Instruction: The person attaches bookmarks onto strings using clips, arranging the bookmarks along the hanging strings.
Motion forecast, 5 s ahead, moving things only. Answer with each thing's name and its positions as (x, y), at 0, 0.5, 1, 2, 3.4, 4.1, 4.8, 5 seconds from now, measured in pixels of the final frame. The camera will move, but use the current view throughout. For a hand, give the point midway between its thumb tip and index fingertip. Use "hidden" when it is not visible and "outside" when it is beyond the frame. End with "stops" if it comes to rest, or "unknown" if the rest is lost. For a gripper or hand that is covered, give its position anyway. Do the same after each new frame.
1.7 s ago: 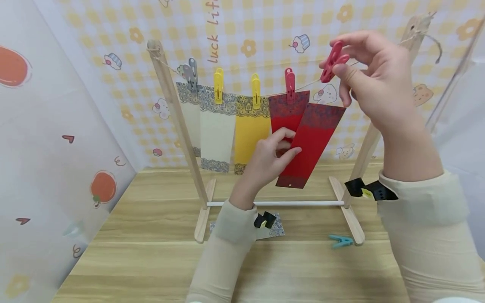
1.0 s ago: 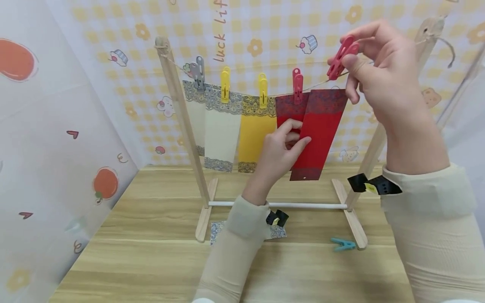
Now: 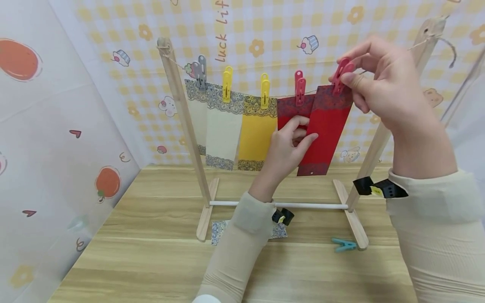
pale blue bookmark with lace pattern: (224, 231) (224, 231) (224, 231) (224, 231) (224, 231) (251, 229) stops
left hand: (314, 132) (310, 138) (291, 163) (253, 205) (232, 227) stops
right hand: (341, 65) (333, 75) (348, 76) (379, 175) (341, 246) (337, 255) (340, 254) (341, 254)

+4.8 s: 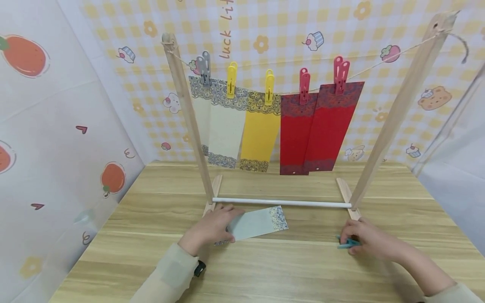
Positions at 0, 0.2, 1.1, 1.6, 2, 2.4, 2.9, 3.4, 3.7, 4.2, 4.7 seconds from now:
pale blue bookmark with lace pattern: (252, 225) (252, 225) (248, 226) (250, 223) (256, 226) (263, 222) (274, 219) (287, 211) (298, 204) (316, 189) (327, 171)
turquoise plastic clip: (349, 242) (348, 244) (343, 236) (347, 232) (348, 229) (347, 221) (349, 205) (355, 189) (360, 174) (373, 151) (383, 126)
left hand: (237, 228) (237, 226) (232, 225) (234, 223) (239, 225) (243, 223) (253, 221) (263, 215) (270, 210) (284, 199) (295, 190)
right hand: (344, 253) (345, 253) (337, 236) (341, 235) (343, 227) (344, 218) (346, 202) (351, 184) (356, 169) (369, 147) (380, 120)

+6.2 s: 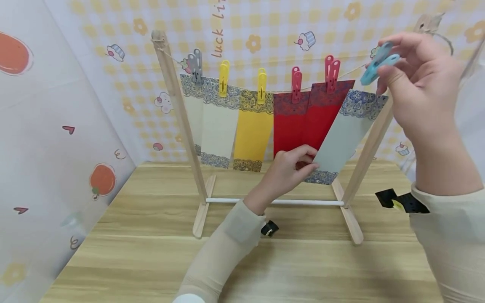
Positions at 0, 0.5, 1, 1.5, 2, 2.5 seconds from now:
pale blue bookmark with lace pattern: (343, 137) (349, 130) (349, 129) (353, 127) stops
turquoise plastic clip: (379, 64) (381, 46) (383, 45) (383, 57) (381, 66) (379, 73)
left hand: (318, 165) (324, 159) (326, 157) (330, 156) stops
right hand: (378, 50) (382, 29) (383, 30) (384, 43) (378, 54) (376, 62)

